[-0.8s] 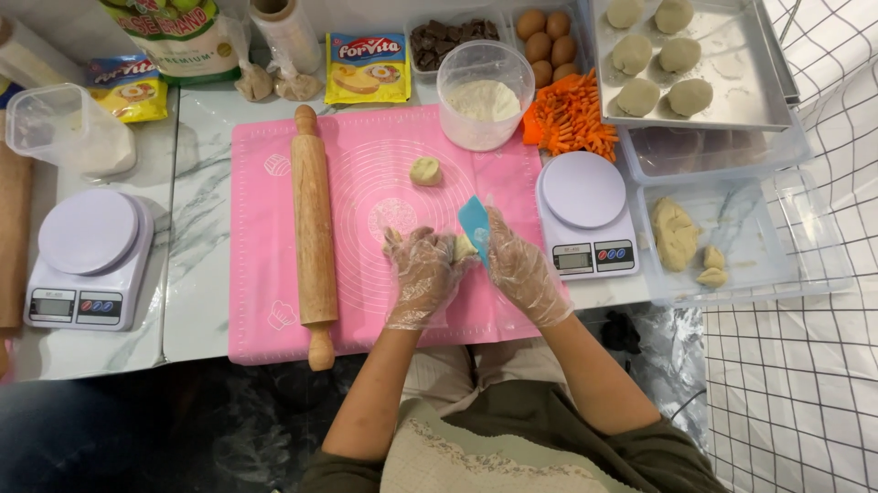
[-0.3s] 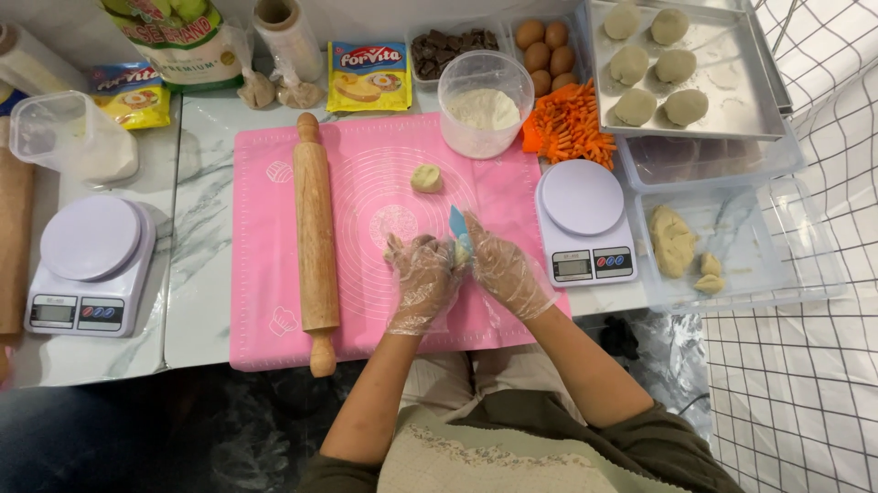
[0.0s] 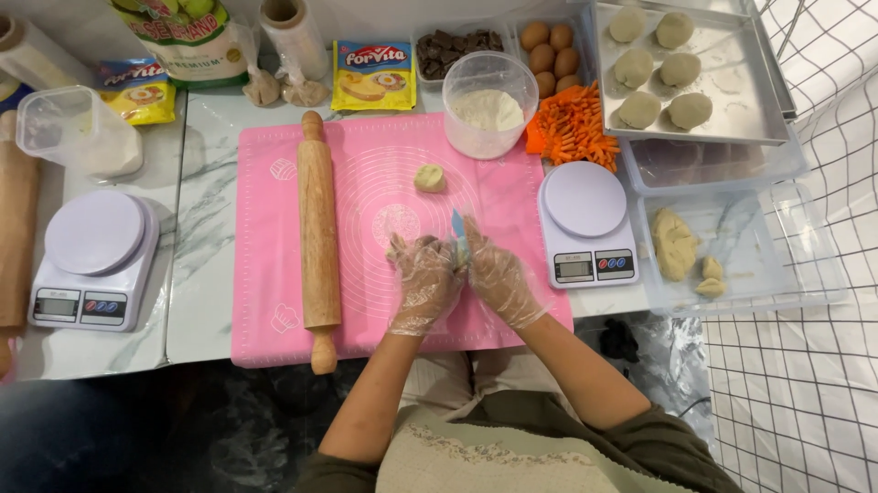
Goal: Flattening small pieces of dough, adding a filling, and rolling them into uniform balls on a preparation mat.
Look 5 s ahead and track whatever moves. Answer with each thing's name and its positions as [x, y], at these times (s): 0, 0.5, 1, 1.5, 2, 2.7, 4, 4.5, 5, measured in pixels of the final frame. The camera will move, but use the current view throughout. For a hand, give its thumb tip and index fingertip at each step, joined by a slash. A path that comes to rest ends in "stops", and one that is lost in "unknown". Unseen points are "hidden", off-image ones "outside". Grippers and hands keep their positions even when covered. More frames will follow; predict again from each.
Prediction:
blue dough scraper: [460, 233] [507, 196] [487, 211] [487, 211] [487, 211] [487, 211] [487, 211] [487, 193] [471, 241]
large dough lump: hidden hidden hidden [429, 270] [429, 270] [429, 270] [385, 262] [380, 268] [380, 268]
medium dough chunk: [459, 253] [461, 253] [474, 239] [590, 197] [603, 193] stops
small dough wedge: hidden [504, 256] [504, 256] [504, 256] [505, 254] [493, 258] [705, 268] stops
small dough piece: [394, 246] [394, 246] [394, 246] [394, 246] [397, 244] hidden [461, 261] [466, 261] [459, 263]
left hand: [466, 272]/[452, 257] [471, 271]/[457, 251] [476, 261]/[464, 230] [384, 254]/[378, 236] [402, 260]/[409, 242] [486, 279]/[481, 253] [408, 274]/[392, 243] [469, 269]/[458, 263] [464, 275]/[454, 270]
right hand: [470, 255]/[463, 220] [491, 221]/[488, 192] [470, 250]/[471, 213] [596, 191]/[605, 174] [493, 263]/[493, 260] [488, 265]/[485, 239] [471, 251]/[472, 244] [491, 204]/[503, 217] [477, 258]/[473, 226]

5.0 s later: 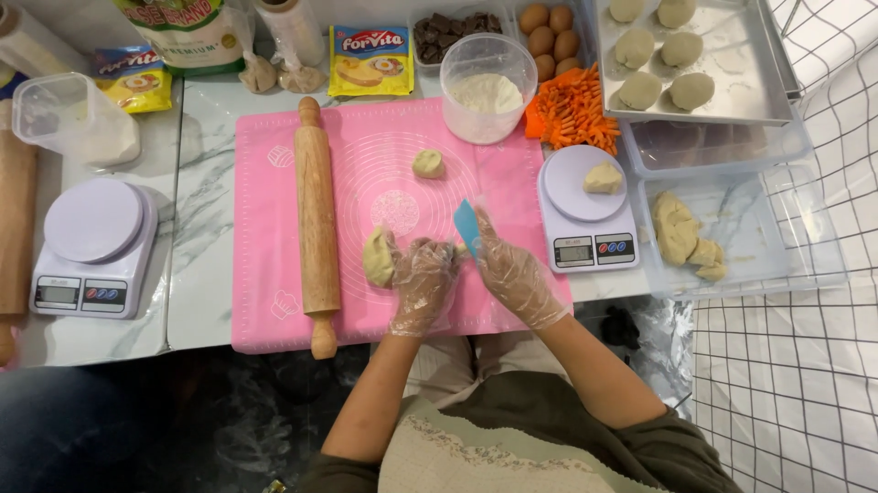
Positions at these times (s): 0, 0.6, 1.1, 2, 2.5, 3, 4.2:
blue dough scraper: [468, 226] [455, 225] [493, 193] stops
medium dough chunk: [602, 178] [602, 178] [602, 178] [602, 178] [602, 178] [602, 178] [519, 164]
tiny dough bit: hidden hidden [466, 248] [573, 195] [573, 195] [573, 195] hidden
left hand: [462, 263]/[452, 258] [461, 264]/[448, 257] [441, 260]/[433, 268] [447, 265]/[439, 261] [451, 267]/[444, 258] [448, 265]/[444, 257] [357, 269]/[347, 247]
right hand: [475, 244]/[469, 211] [466, 246]/[458, 214] [474, 217]/[465, 202] [468, 255]/[464, 247] [467, 254]/[467, 250] [714, 243]/[718, 229] [519, 160]/[515, 154]

